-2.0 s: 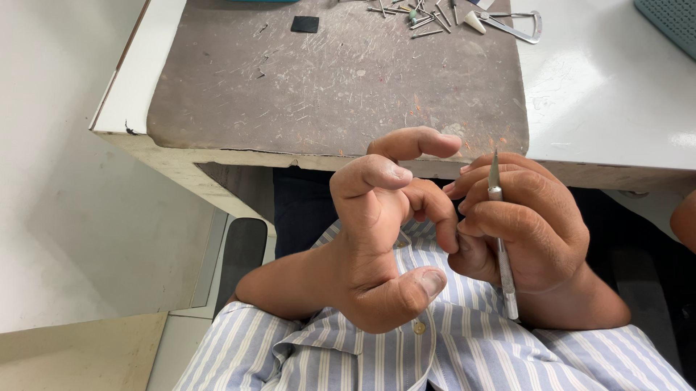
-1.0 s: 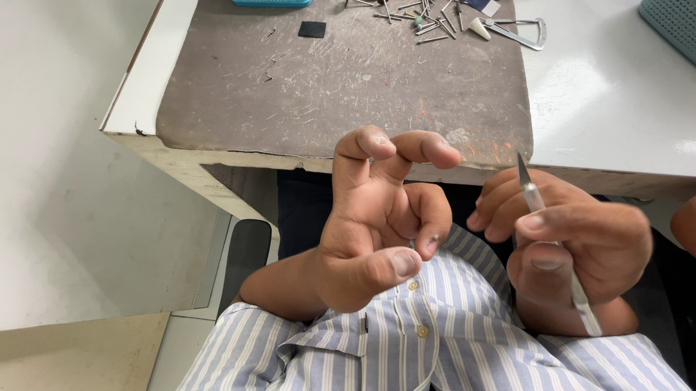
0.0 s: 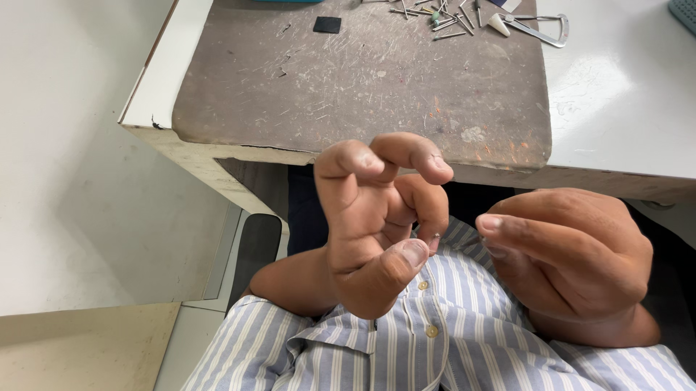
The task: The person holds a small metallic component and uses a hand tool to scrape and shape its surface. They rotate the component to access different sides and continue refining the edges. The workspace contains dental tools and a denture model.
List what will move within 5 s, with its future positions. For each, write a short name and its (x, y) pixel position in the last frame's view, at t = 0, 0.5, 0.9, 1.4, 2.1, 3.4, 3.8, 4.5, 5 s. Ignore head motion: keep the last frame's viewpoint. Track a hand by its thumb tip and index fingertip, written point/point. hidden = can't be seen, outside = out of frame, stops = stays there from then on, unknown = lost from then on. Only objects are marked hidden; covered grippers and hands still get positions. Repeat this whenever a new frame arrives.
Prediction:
silver craft knife: (517, 218) (482, 231) (455, 241) (457, 239) (496, 212) (495, 183) (505, 182) (488, 214) (456, 216)
left hand: (418, 237)/(377, 154) (419, 247)/(371, 173) (422, 248)/(377, 180) (430, 245)/(381, 192) (454, 239)/(398, 270) (475, 201)/(490, 222) (475, 203)/(474, 225) (417, 217)/(360, 132) (426, 212)/(369, 142)
right hand: (480, 234)/(493, 214) (473, 227)/(473, 213) (473, 225)/(471, 211) (473, 225)/(473, 209) (488, 210)/(500, 186) (478, 182)/(494, 187) (491, 181)/(504, 186) (493, 218)/(501, 187) (460, 224)/(469, 202)

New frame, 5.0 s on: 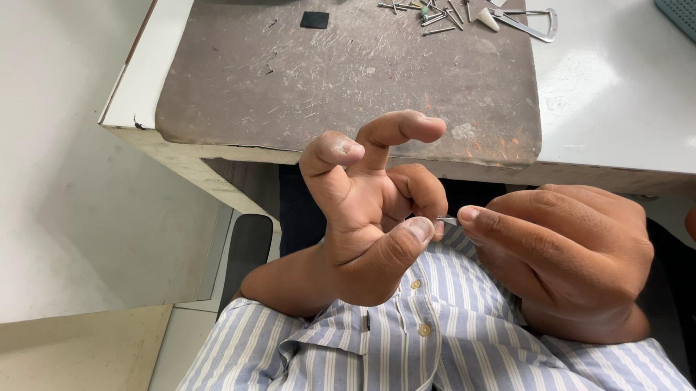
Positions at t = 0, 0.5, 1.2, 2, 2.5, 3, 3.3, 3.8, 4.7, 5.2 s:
silver craft knife: (452, 222) (453, 223) (451, 225) (541, 220) (617, 235) (583, 235) (579, 237) (576, 240) (574, 243) (574, 256)
left hand: (421, 219)/(359, 148) (424, 223)/(363, 149) (426, 225)/(373, 151) (417, 245)/(383, 135) (419, 233)/(356, 158) (430, 233)/(393, 123) (428, 235)/(401, 114) (428, 234)/(403, 115) (425, 240)/(407, 114) (426, 245)/(418, 115)
right hand: (457, 230)/(466, 207) (461, 231)/(469, 207) (456, 242)/(466, 215) (542, 230)/(527, 218) (602, 240)/(552, 224) (555, 255)/(536, 231) (545, 253)/(533, 233) (539, 250)/(530, 232) (528, 265)/(517, 244) (524, 280)/(511, 256)

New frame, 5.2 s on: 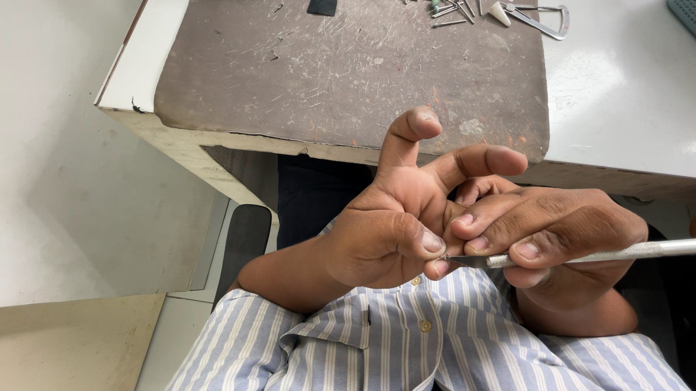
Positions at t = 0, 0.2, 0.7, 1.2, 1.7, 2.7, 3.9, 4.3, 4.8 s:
silver craft knife: (587, 256) (587, 261) (581, 268) (577, 275) (584, 298) (555, 289) (659, 285) (648, 287) (641, 291)
left hand: (436, 241)/(433, 109) (438, 241)/(440, 112) (433, 242)/(441, 125) (426, 249)/(450, 125) (422, 242)/(445, 122) (443, 253)/(451, 126) (465, 213)/(448, 256) (456, 213)/(468, 259) (487, 248)/(499, 273)
right hand: (534, 279)/(523, 254) (530, 282)/(523, 255) (523, 282)/(522, 255) (524, 282)/(511, 258) (519, 301)/(526, 270) (503, 295)/(517, 256) (631, 354)/(619, 293) (619, 358)/(608, 298) (611, 354)/(605, 287)

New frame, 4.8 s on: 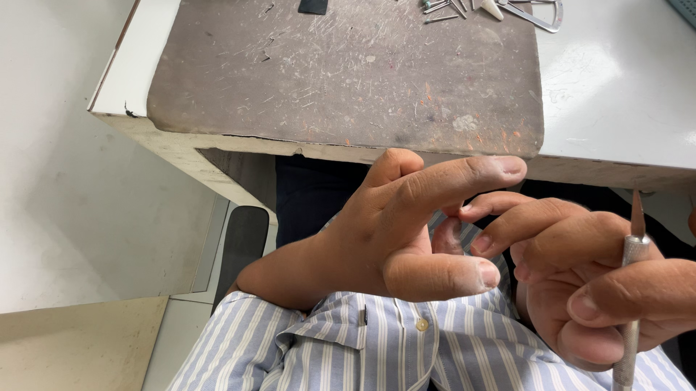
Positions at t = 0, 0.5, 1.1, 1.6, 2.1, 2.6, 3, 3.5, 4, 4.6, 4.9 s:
silver craft knife: (631, 291) (558, 238) (499, 207) (572, 225) (592, 254) (575, 285) (590, 279) (554, 318) (558, 323) (557, 324) (586, 302)
left hand: (477, 250)/(486, 277) (460, 213)/(477, 286) (444, 197)/(492, 234) (426, 202)/(379, 154) (401, 210)/(353, 113) (417, 213)/(356, 118) (438, 233)/(331, 177) (447, 251)/(320, 298) (445, 249)/(321, 289) (440, 252)/(329, 262) (422, 243)/(347, 136)
right hand: (602, 355)/(595, 287) (485, 207)/(511, 175) (467, 181)/(477, 179) (531, 155)/(514, 149) (554, 220)/(560, 181) (518, 286)/(517, 246) (543, 285)/(542, 242) (487, 310)/(506, 271) (477, 309)/(500, 274) (481, 312)/(501, 277) (511, 311)/(532, 267)

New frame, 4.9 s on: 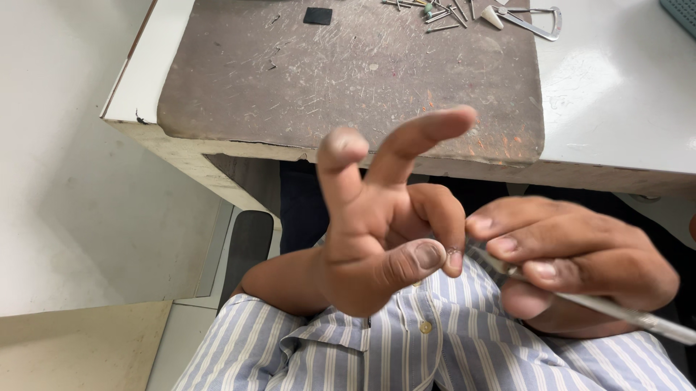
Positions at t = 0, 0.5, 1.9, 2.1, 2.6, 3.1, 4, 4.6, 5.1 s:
silver craft knife: (585, 301) (583, 297) (581, 304) (581, 305) (583, 295) (574, 275) (568, 286) (569, 283) (555, 268)
left hand: (426, 245)/(353, 141) (429, 242)/(391, 110) (425, 245)/(400, 116) (427, 249)/(403, 116) (433, 253)/(422, 116) (428, 254)/(429, 117) (422, 274)/(440, 130) (425, 275)/(448, 137) (440, 279)/(458, 143)
right hand: (512, 310)/(533, 267) (510, 308)/(521, 273) (501, 314)/(508, 276) (508, 316)/(510, 276) (516, 319)/(515, 276) (527, 309)/(511, 273) (507, 309)/(509, 270) (514, 313)/(509, 273) (512, 306)/(494, 271)

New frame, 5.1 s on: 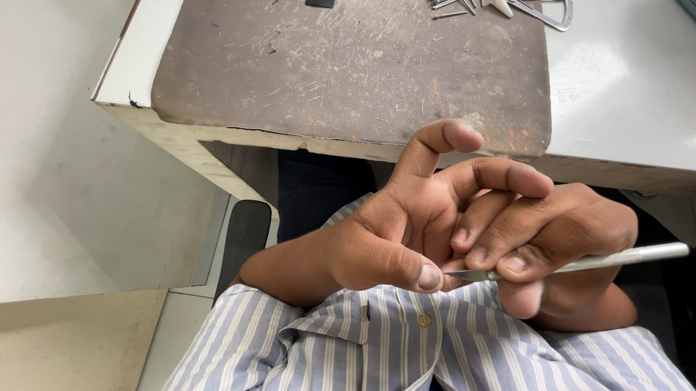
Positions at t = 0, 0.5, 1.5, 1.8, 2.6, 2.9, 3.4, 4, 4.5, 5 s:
silver craft knife: (574, 264) (609, 282) (586, 280) (582, 279) (600, 276) (597, 275) (588, 272) (584, 284) (608, 269) (605, 269)
left hand: (451, 272)/(474, 127) (431, 237)/(377, 120) (436, 235)/(373, 150) (437, 239)/(372, 157) (454, 254)/(378, 215) (455, 253)/(387, 210) (458, 254)/(396, 200) (476, 254)/(422, 253) (469, 266)/(397, 224) (459, 259)/(391, 207)
right hand: (526, 302)/(507, 265) (546, 299)/(559, 249) (507, 287)/(517, 250) (501, 288)/(510, 248) (529, 291)/(532, 247) (521, 279)/(528, 243) (513, 288)/(519, 249) (496, 292)/(511, 253) (547, 284)/(542, 241) (537, 285)/(537, 246)

